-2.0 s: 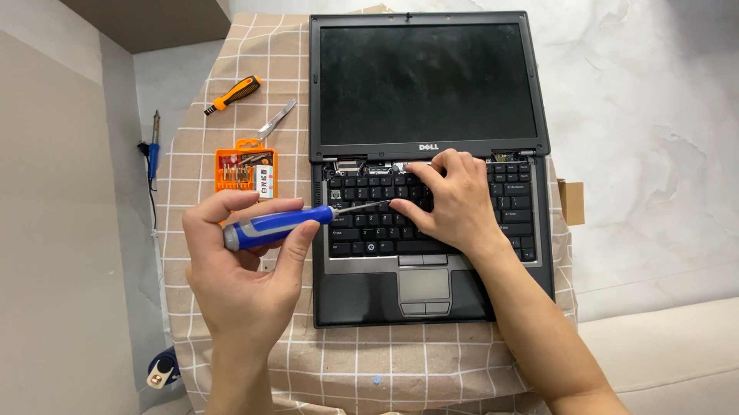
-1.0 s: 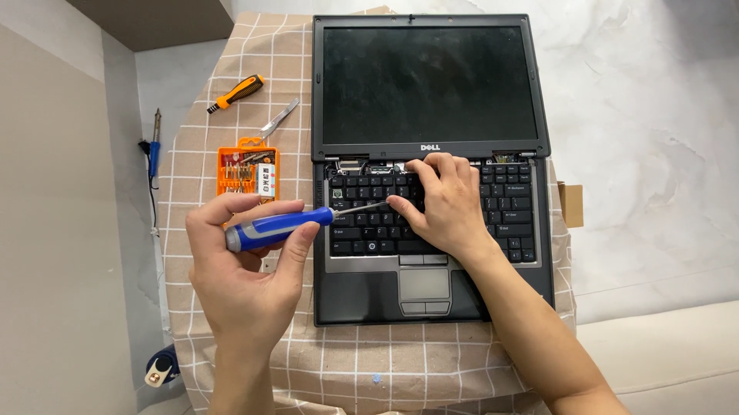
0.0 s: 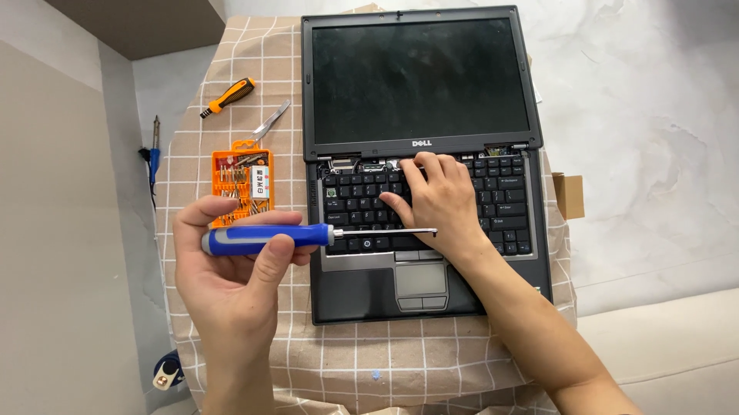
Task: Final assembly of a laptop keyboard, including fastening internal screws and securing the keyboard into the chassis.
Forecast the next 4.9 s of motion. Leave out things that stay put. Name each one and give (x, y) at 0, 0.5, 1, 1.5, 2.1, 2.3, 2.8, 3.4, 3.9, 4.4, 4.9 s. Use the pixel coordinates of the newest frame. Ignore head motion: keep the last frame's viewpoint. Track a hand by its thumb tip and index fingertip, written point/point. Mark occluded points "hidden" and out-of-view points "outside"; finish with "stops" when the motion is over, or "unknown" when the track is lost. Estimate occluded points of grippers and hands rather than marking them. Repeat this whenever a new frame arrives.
blue and grey screwdriver: (307, 235) (284, 236) (315, 222) (316, 222) (313, 226) (311, 227) (327, 208) (355, 165) (361, 157) (358, 161) (379, 139)
left hand: (284, 234)/(233, 208) (254, 238)/(202, 214) (304, 223)/(256, 206) (311, 225)/(261, 206) (311, 227)/(257, 206) (309, 228)/(255, 208) (355, 212)/(319, 185) (388, 165)/(364, 151) (387, 157)/(366, 141) (382, 164)/(361, 148) (395, 146)/(381, 129)
right hand: (383, 194)/(406, 164) (385, 191)/(405, 167) (413, 230)/(404, 204) (411, 212)/(410, 209) (397, 219)/(405, 215) (396, 220)/(404, 217) (401, 197)/(407, 198) (413, 178)/(427, 155) (399, 189)/(410, 166) (395, 192)/(402, 167) (398, 184)/(402, 173)

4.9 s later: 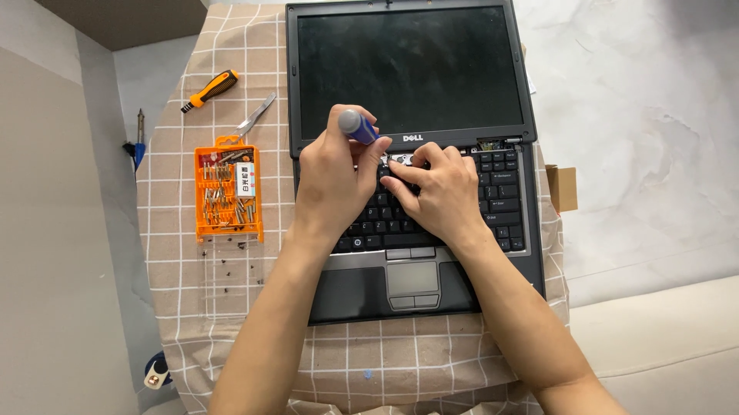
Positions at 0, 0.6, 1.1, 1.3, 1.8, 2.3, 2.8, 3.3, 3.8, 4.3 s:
blue and grey screwdriver: (366, 134) (370, 127) (376, 125) (380, 115) (362, 113) (310, 127) (278, 226) (294, 247) (297, 246) (287, 245)
left hand: (383, 141)/(368, 123) (388, 136)/(374, 116) (390, 137)/(382, 118) (393, 134)/(385, 102) (381, 128)/(362, 98) (342, 134)/(303, 112) (274, 223)/(251, 218) (285, 243)/(264, 238) (290, 238)/(268, 236) (277, 242)/(256, 239)
right hand: (388, 179)/(392, 168) (390, 180)/(392, 167) (383, 185)/(397, 170) (381, 183)/(401, 168) (382, 184)/(404, 167) (387, 176)/(394, 154) (382, 176)/(389, 159) (354, 199)/(362, 168) (342, 207)/(358, 171) (375, 217)/(364, 200)

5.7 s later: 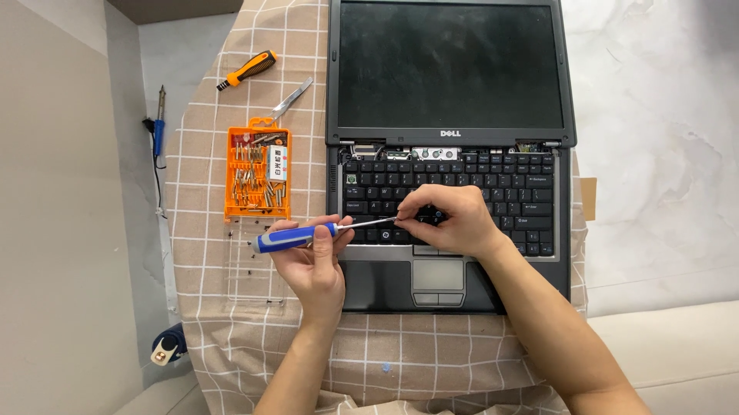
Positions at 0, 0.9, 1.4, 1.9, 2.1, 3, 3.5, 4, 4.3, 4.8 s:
left hand: (317, 227)/(294, 224) (313, 233)/(297, 235) (306, 237)/(296, 236) (296, 235)/(292, 235) stops
right hand: (400, 218)/(399, 210) (393, 221)/(419, 228) (385, 231)/(415, 239) (380, 209)/(399, 162) (377, 208)/(396, 159) (374, 205)/(394, 164) (377, 201)/(399, 164) (386, 193)/(410, 164) (392, 186)/(411, 164) (395, 185)/(413, 163)

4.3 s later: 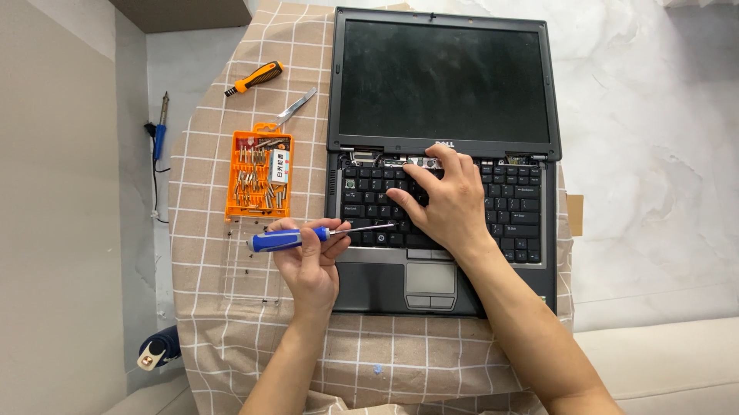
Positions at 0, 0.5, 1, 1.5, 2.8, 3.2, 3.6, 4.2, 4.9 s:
blue and grey screwdriver: (320, 234) (320, 232) (342, 156) (374, 148) (401, 146) (355, 154) (328, 174) (332, 252) (338, 256)
left hand: (298, 229)/(296, 230) (297, 226)/(296, 227) (364, 145)/(339, 150) (401, 144)/(369, 137) (425, 144)/(393, 135) (386, 139)/(349, 142) (345, 159)/(315, 165) (330, 244)/(312, 244) (338, 248)/(321, 249)
right hand: (390, 189)/(409, 169) (393, 188)/(411, 168) (409, 183)/(421, 172) (414, 186)/(425, 169) (411, 194)/(426, 168) (404, 195)/(414, 169) (399, 190)/(417, 167) (390, 206)/(406, 166) (399, 185)/(408, 169)

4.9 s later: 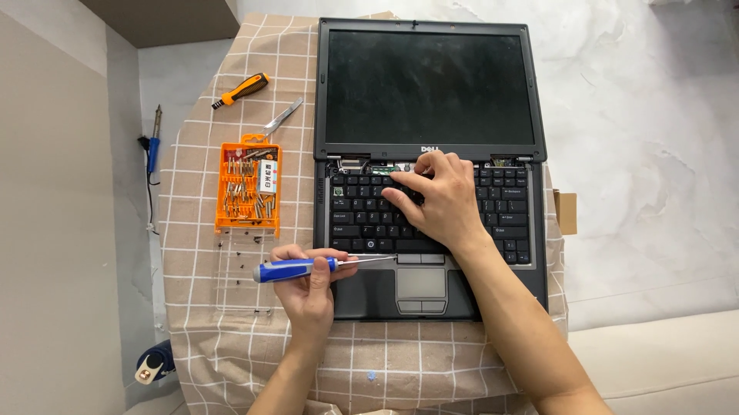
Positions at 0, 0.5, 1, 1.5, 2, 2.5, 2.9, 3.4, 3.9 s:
blue and grey screwdriver: (323, 265) (323, 264) (325, 264) (318, 261) (313, 256) (314, 256) (314, 255) (311, 233) (334, 232)
left hand: (323, 258)/(307, 259) (322, 258)/(306, 256) (325, 257)/(308, 255) (312, 252)/(300, 254) (304, 248)/(295, 248) (302, 248)/(294, 250) (303, 246)/(295, 250) (296, 227)/(286, 230) (319, 224)/(308, 226)
right hand: (385, 192)/(393, 176) (382, 199)/(392, 166) (379, 200)/(393, 174) (379, 194)/(398, 176) (387, 180)/(393, 167) (385, 185)/(395, 164) (390, 186)/(398, 161) (413, 206)/(410, 186) (413, 223)/(426, 212)

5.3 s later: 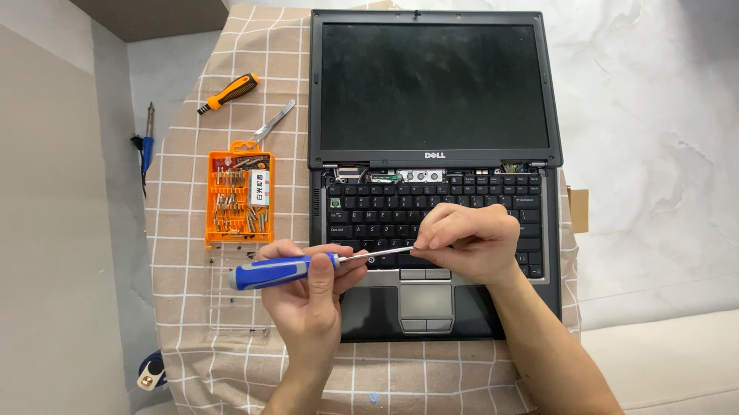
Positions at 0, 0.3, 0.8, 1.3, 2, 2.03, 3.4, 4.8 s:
blue and grey screwdriver: (321, 263) (296, 251) (337, 155) (377, 134) (365, 128) (362, 128) (284, 243) (363, 149)
left hand: (324, 254)/(303, 254) (290, 242)/(270, 242) (372, 153)/(339, 149) (402, 141)/(375, 123) (394, 136)/(364, 124) (392, 137)/(362, 126) (278, 232)/(267, 232) (392, 155)/(365, 148)
right hand: (414, 254)/(434, 247) (390, 250)/(406, 178) (371, 222)/(390, 188) (373, 222)/(390, 189) (400, 202)/(406, 184) (404, 196)/(409, 180) (395, 212)/(398, 189) (414, 184)/(417, 181)

